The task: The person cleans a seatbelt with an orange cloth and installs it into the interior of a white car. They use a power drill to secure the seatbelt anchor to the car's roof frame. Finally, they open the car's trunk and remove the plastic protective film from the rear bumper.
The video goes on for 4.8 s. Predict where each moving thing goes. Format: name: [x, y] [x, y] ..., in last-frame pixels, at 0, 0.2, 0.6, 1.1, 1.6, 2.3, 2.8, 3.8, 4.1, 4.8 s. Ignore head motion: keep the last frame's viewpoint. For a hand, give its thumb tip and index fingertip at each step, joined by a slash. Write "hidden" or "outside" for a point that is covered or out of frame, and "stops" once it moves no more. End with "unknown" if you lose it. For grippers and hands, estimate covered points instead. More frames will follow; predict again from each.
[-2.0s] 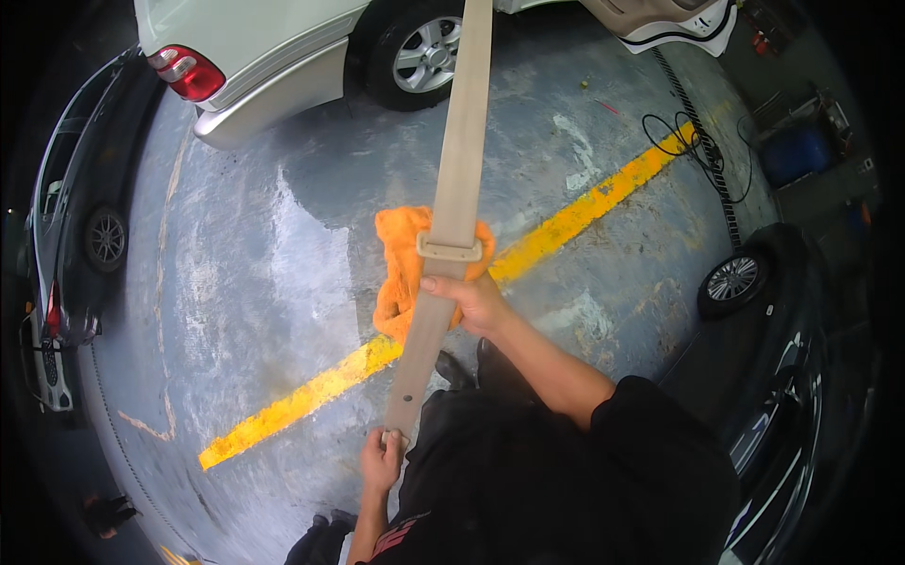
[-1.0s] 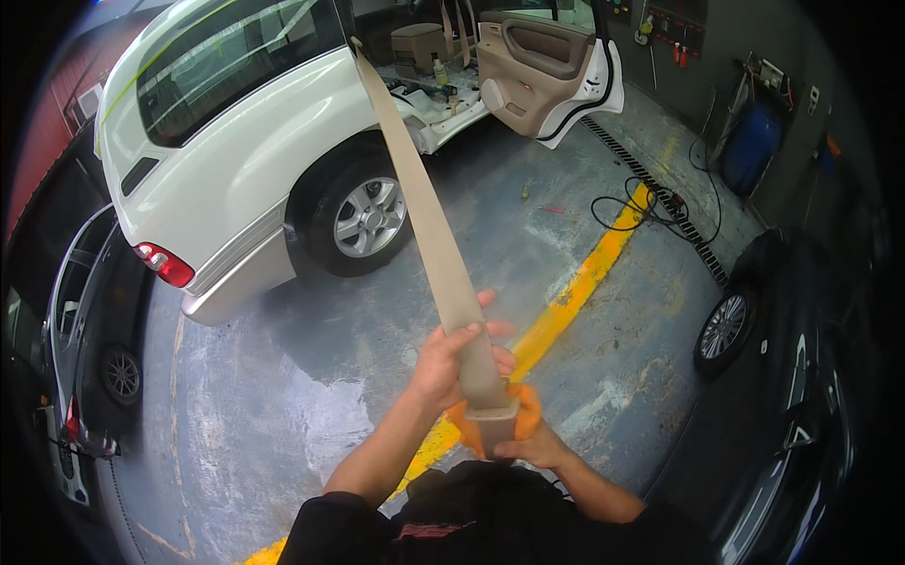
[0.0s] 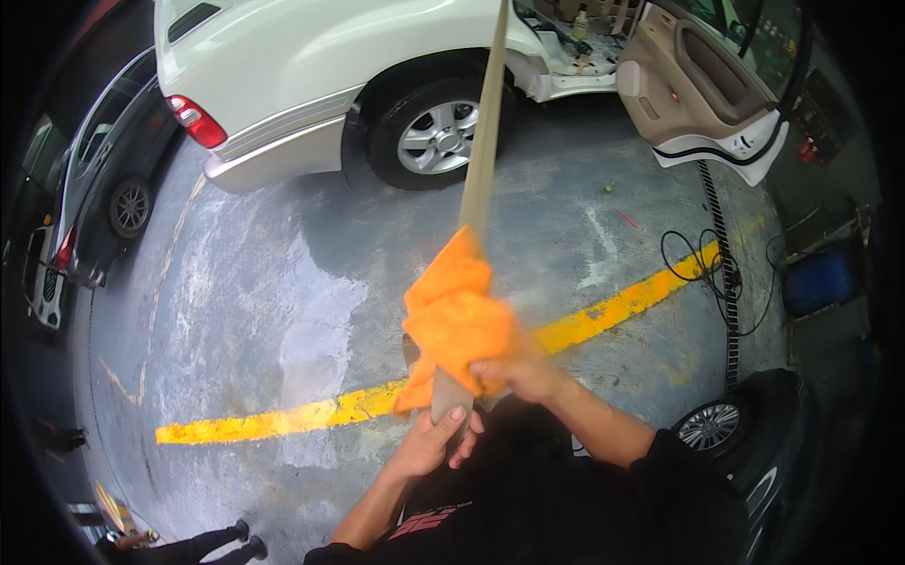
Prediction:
beige seatbelt: [475, 205] [447, 294] [456, 239] [460, 216] [486, 237] [457, 273] [453, 262] [337, 295] [351, 332] [408, 261]
orange cloth: [455, 322] [488, 265] [484, 332] [479, 305] [488, 321] [481, 294] [476, 326] [450, 427] [465, 363] [435, 272]
left hand: [460, 407]/[476, 429] [443, 409]/[460, 433] [453, 413]/[468, 437] [473, 423]/[484, 448] [476, 422]/[483, 446] [460, 431]/[467, 458] [450, 429]/[459, 455] [317, 395]/[316, 386] [350, 428]/[328, 397] [410, 439]/[403, 410]
right hand: [482, 363]/[470, 307] [538, 276]/[485, 247] [480, 310]/[456, 316] [473, 254]/[455, 253] [480, 273]/[465, 270] [480, 235]/[462, 237] [462, 297]/[445, 298] [485, 343]/[452, 345] [501, 314]/[453, 315] [429, 204]/[422, 201]

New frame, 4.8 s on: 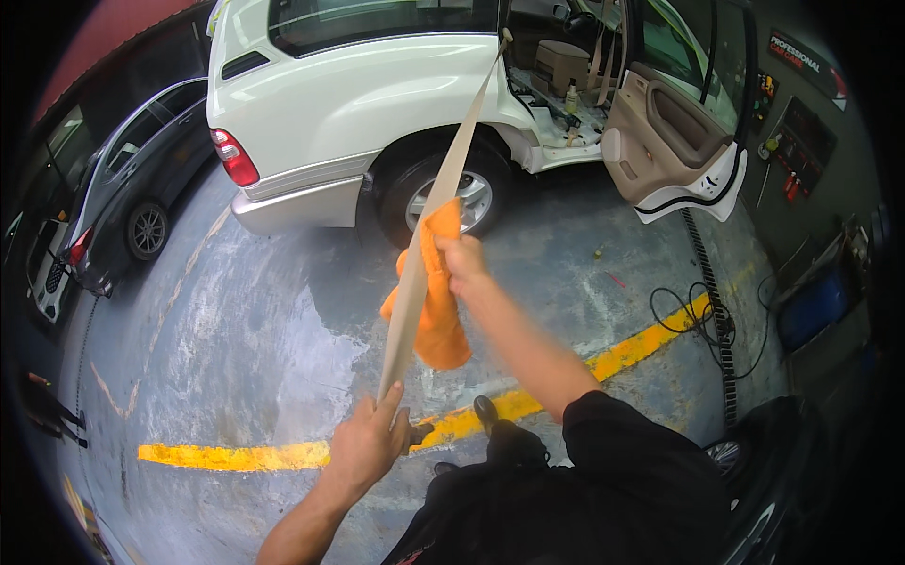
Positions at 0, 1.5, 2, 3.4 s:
beige seatbelt: [416, 268] [423, 248] [441, 194] [401, 242]
orange cloth: [436, 290] [423, 360] [472, 169] [397, 403]
left hand: [403, 415]/[400, 386] [353, 411]/[374, 427] [344, 427]/[361, 442] [335, 396]/[339, 399]
right hand: [435, 234]/[429, 233] [417, 285]/[398, 285] [471, 120]/[466, 123] [385, 359]/[371, 348]

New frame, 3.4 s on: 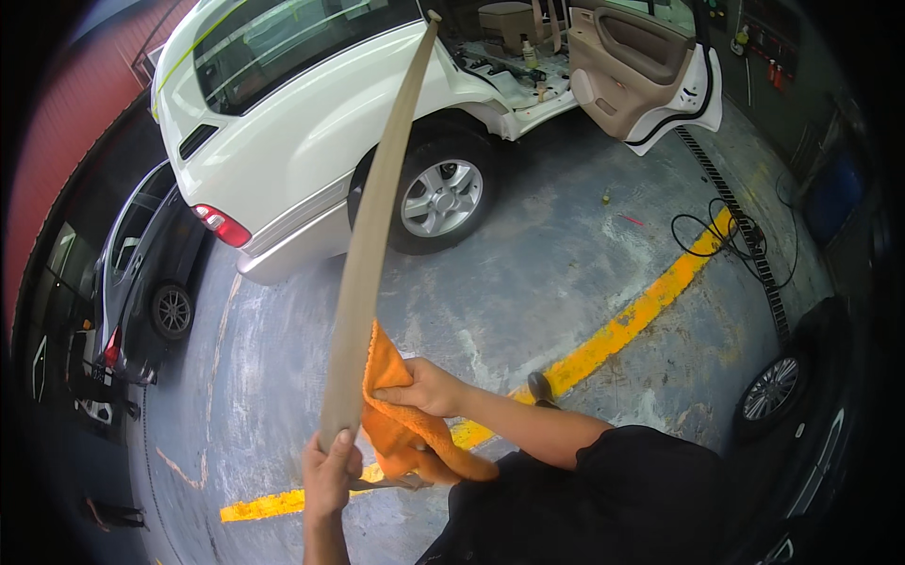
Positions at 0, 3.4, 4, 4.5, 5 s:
beige seatbelt: [363, 268] hidden hidden [474, 8] [448, 49]
orange cloth: [406, 421] [526, 54] stops
right hand: [381, 383]/[370, 374] [524, 59]/[525, 63] [474, 10]/[467, 5] outside [432, 44]/[429, 45]

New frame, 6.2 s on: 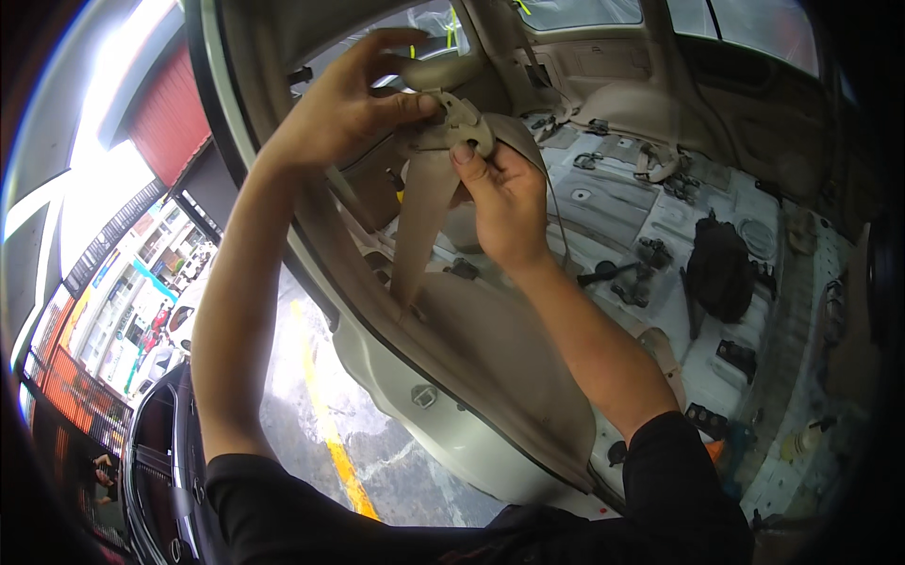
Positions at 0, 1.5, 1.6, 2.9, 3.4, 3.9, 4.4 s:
beige seatbelt: [431, 177] [639, 359] [635, 357] [626, 345] [498, 298] [619, 350] [504, 300]
orange cloth: [714, 452] [517, 320] [516, 320] [508, 301] [503, 313] [491, 322] [520, 331]
left hand: [426, 98]/[418, 53] [510, 285]/[516, 294] [511, 284]/[517, 292] [494, 278]/[504, 287] [484, 269]/[493, 284] [487, 269]/[494, 285] [477, 269]/[492, 283]
right hand: [459, 143]/[445, 151] [550, 308]/[565, 289] [544, 292]/[559, 275] [519, 304]/[524, 290] [514, 303]/[527, 287] [507, 317]/[513, 301] [548, 268]/[556, 249]

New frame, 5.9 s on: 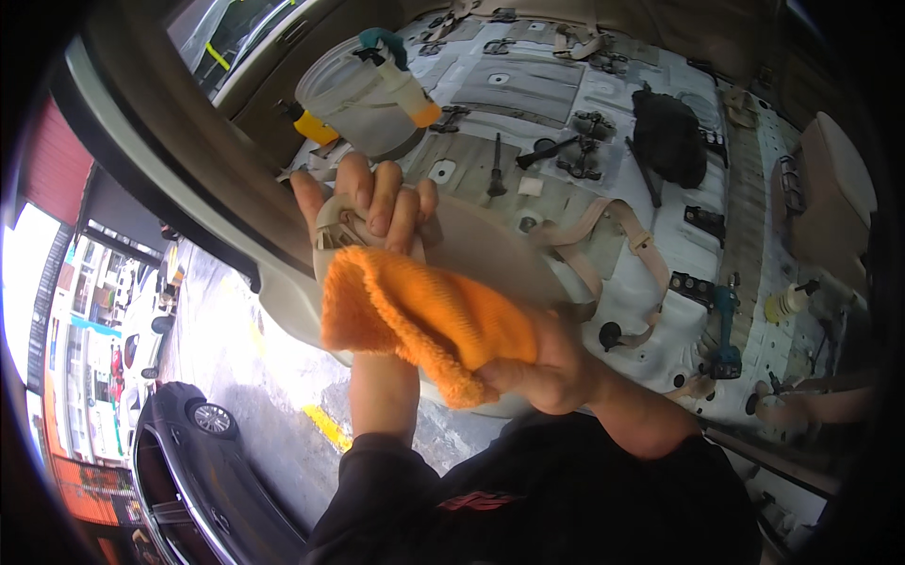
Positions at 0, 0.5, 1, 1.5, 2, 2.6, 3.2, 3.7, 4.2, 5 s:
beige seatbelt: [353, 229] [619, 227] [340, 254] [421, 234] [446, 283] [425, 276] [430, 277] [429, 277] [435, 264] [442, 235]
orange cloth: [424, 322] [386, 243] [521, 276] [627, 316] [679, 278] stops
left hand: [307, 177]/[360, 204] [315, 180]/[346, 203] [339, 192]/[353, 159] [366, 118]/[393, 146] [387, 206]/[412, 242] [369, 200]/[394, 236] [373, 195]/[396, 234] [372, 197]/[396, 234] [381, 185]/[404, 222] [382, 153]/[411, 180]
right hand: [483, 356]/[456, 280] [415, 268]/[403, 232] [422, 236]/[438, 209] [621, 270]/[636, 255] outside/[346, 24] outside unknown

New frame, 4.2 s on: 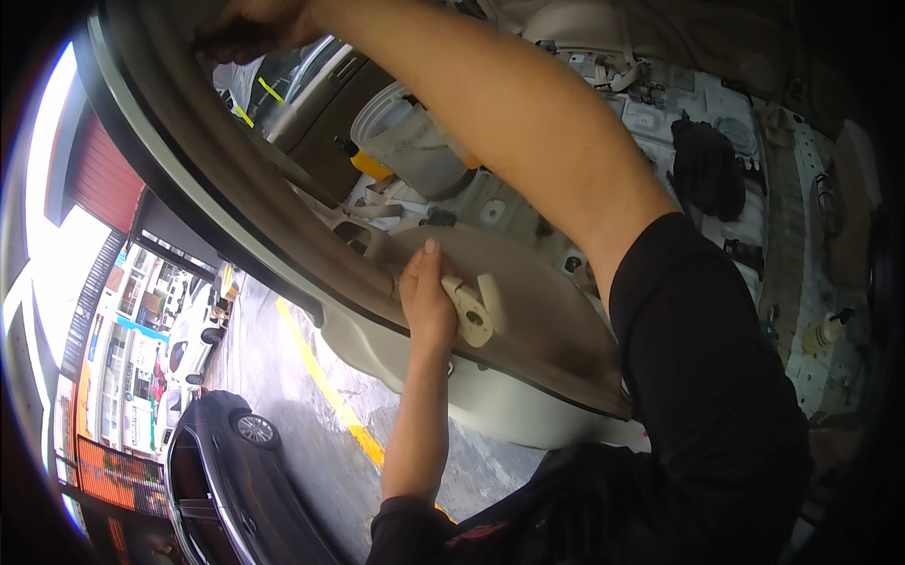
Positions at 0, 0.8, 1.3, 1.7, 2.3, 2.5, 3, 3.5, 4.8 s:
beige seatbelt: [474, 311] [480, 286] [469, 282] [435, 228] [439, 214] [437, 216] [453, 194] [371, 192] [387, 140]
metal anchor bolt: [209, 49] hidden hidden [443, 62] hidden hidden hidden [384, 152] [400, 87]
left hand: [427, 241]/[447, 273] [427, 213]/[453, 237] [416, 213]/[442, 236] [369, 163]/[395, 180] [380, 142]/[408, 159] [379, 148]/[410, 165] [410, 205]/[377, 142] [365, 91]/[349, 51] [336, 38]/[341, 43]
right hand: [190, 29]/[190, 47] [187, 33]/[179, 60] [201, 39]/[187, 36] [450, 38]/[434, 31] [481, 193]/[468, 187] [471, 201]/[454, 195] [490, 165]/[468, 167] [406, 136]/[409, 128] [493, 103]/[496, 49]

